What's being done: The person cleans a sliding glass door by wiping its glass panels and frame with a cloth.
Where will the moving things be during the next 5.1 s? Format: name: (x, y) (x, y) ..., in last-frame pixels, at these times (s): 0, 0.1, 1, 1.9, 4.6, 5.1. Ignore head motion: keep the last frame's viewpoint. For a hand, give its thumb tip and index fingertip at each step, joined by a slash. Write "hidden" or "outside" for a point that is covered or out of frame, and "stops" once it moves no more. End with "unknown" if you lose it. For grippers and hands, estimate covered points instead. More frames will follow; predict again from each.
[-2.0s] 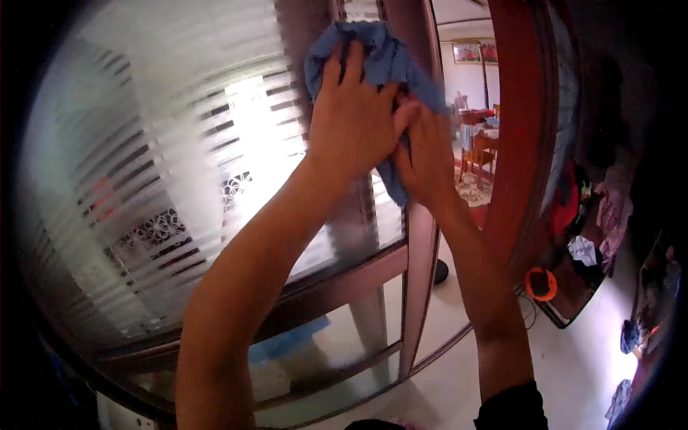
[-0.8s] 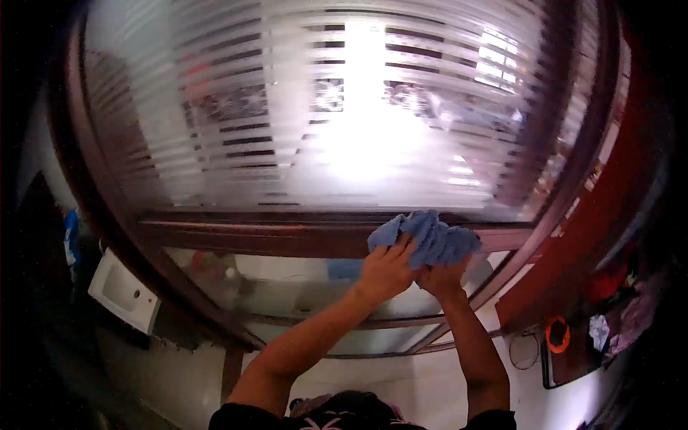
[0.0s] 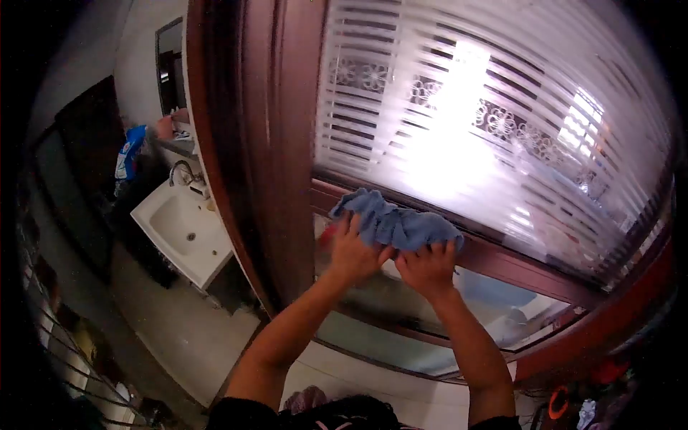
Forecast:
blue cleaning cloth: (396, 224) (398, 227) (445, 50) hidden hidden outside
left hand: (396, 248)/(395, 219) (389, 247)/(386, 218) (429, 78)/(404, 39) unknown
right hand: (400, 254)/(407, 240) (395, 257)/(402, 242) (433, 111)/(449, 55) unknown

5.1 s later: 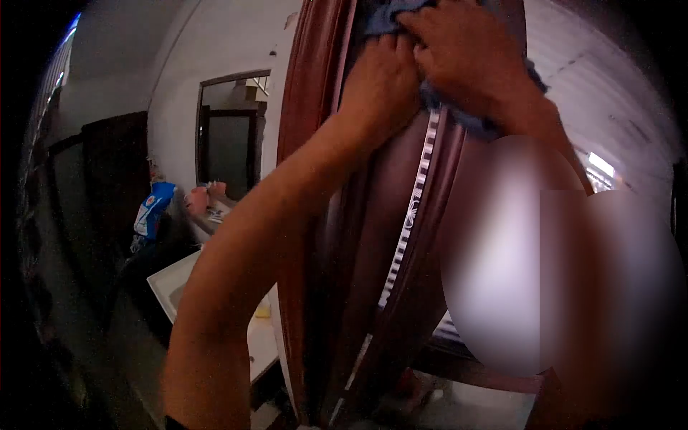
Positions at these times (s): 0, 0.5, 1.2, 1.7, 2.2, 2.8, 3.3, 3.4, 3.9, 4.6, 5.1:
blue cleaning cloth: (441, 59) (409, 217) (400, 347) (488, 354) (466, 361) (543, 376) (569, 376) (569, 379) (570, 381) (595, 380) (564, 397)
left hand: (415, 72)/(418, 49) (399, 262)/(392, 234) (394, 363)/(394, 345) (472, 372)/(478, 355) (461, 378)/(469, 355) (528, 389)/(544, 377) (562, 390)/(567, 381) (562, 392)/(567, 384) (566, 393)/(569, 387) (587, 389)/(590, 382) (560, 404)/(565, 398)
right hand: (425, 49)/(418, 28) (394, 266)/(392, 235) (406, 374)/(399, 360) (477, 374)/(488, 361) (462, 379)/(463, 372) (527, 391)/(539, 383) (553, 384)/(564, 379) (548, 385)/(558, 382) (552, 388)/(562, 386) (584, 390)/(590, 387) (548, 404)/(555, 402)

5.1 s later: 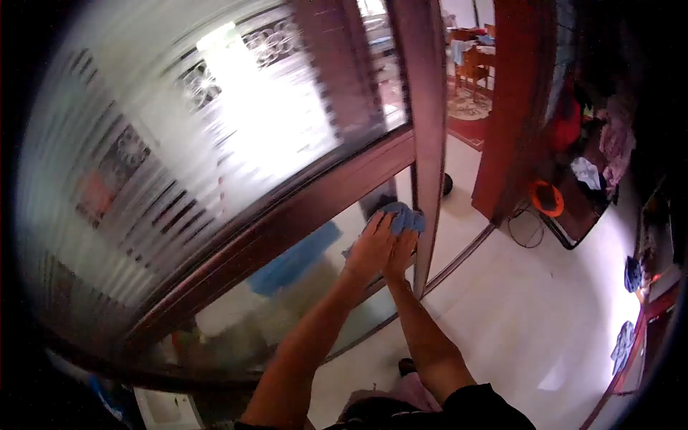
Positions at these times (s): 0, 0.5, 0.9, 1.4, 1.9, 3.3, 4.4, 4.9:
blue cleaning cloth: (399, 220) (279, 288) (209, 332) (164, 351) (223, 351) (353, 301) (156, 372) (208, 370)
left hand: (388, 246)/(388, 230) (274, 316)/(273, 304) (210, 346)/(199, 338) (168, 361)/(155, 354) (238, 355)/(237, 357) (349, 308)/(344, 305) (167, 376)/(160, 374) (231, 365)/(225, 363)
right hand: (385, 240)/(397, 228) (281, 304)/(279, 286) (219, 337)/(213, 330) (176, 360)/(169, 355) (231, 356)/(225, 355) (354, 300)/(361, 291) (169, 379)/(160, 370) (204, 384)/(197, 379)

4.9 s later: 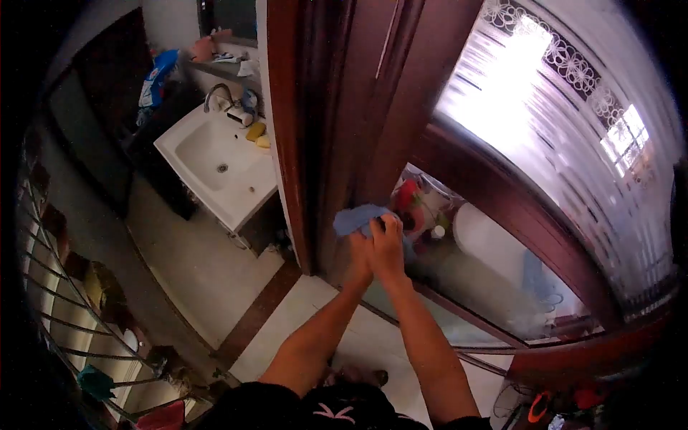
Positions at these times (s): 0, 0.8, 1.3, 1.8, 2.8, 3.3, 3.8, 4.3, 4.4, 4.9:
blue cleaning cloth: (364, 220) (335, 146) (287, 67) outside hidden hidden hidden (277, 88) (282, 104) (314, 173)
left hand: (373, 241)/(366, 231) (327, 161)/(333, 138) (295, 91)/(295, 70) outside unknown
right hand: (369, 235)/(370, 222) (350, 175)/(363, 141) (296, 82)/(303, 52) unknown

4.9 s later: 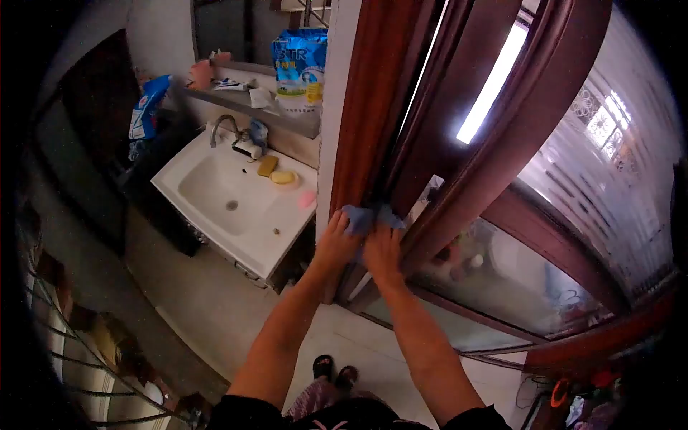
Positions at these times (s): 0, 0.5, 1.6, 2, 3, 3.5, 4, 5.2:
blue cleaning cloth: (368, 221) (352, 249) (389, 322) (412, 328) (416, 360) (411, 351) (409, 351) (399, 272)
left hand: (355, 239)/(358, 226) (355, 270)/(356, 257) (361, 319)/(345, 295) (391, 336)/(386, 316) (374, 359)/(368, 358) (431, 369)/(428, 360) (402, 358)/(401, 344) (392, 276)/(388, 268)
right hand: (368, 238)/(370, 223) (356, 268)/(366, 250) (420, 312)/(420, 311) (434, 322)/(437, 301) (447, 334)/(436, 335) (422, 342)/(414, 335) (431, 338)/(433, 328) (402, 283)/(410, 269)

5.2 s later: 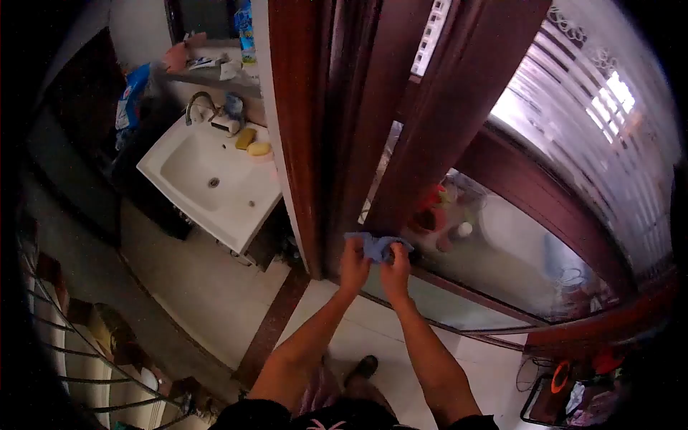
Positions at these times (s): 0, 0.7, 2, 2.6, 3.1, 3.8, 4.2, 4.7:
blue cleaning cloth: (376, 246) (346, 204) (326, 267) (323, 264) (301, 247) (281, 213) (306, 232) (314, 258)
left hand: (369, 251)/(364, 242) (344, 231)/(342, 212) (332, 271)/(327, 263) (321, 271)/(321, 264) (304, 255)/(299, 249) (296, 218)/(293, 212) (316, 241)/(316, 236) (317, 265)/(314, 260)
right hand: (381, 259)/(389, 242) (338, 218)/(344, 206) (330, 271)/(327, 271) (327, 271)/(332, 263) (312, 252)/(317, 246) (295, 228)/(298, 218) (316, 253)/(319, 241) (319, 265)/(322, 259)

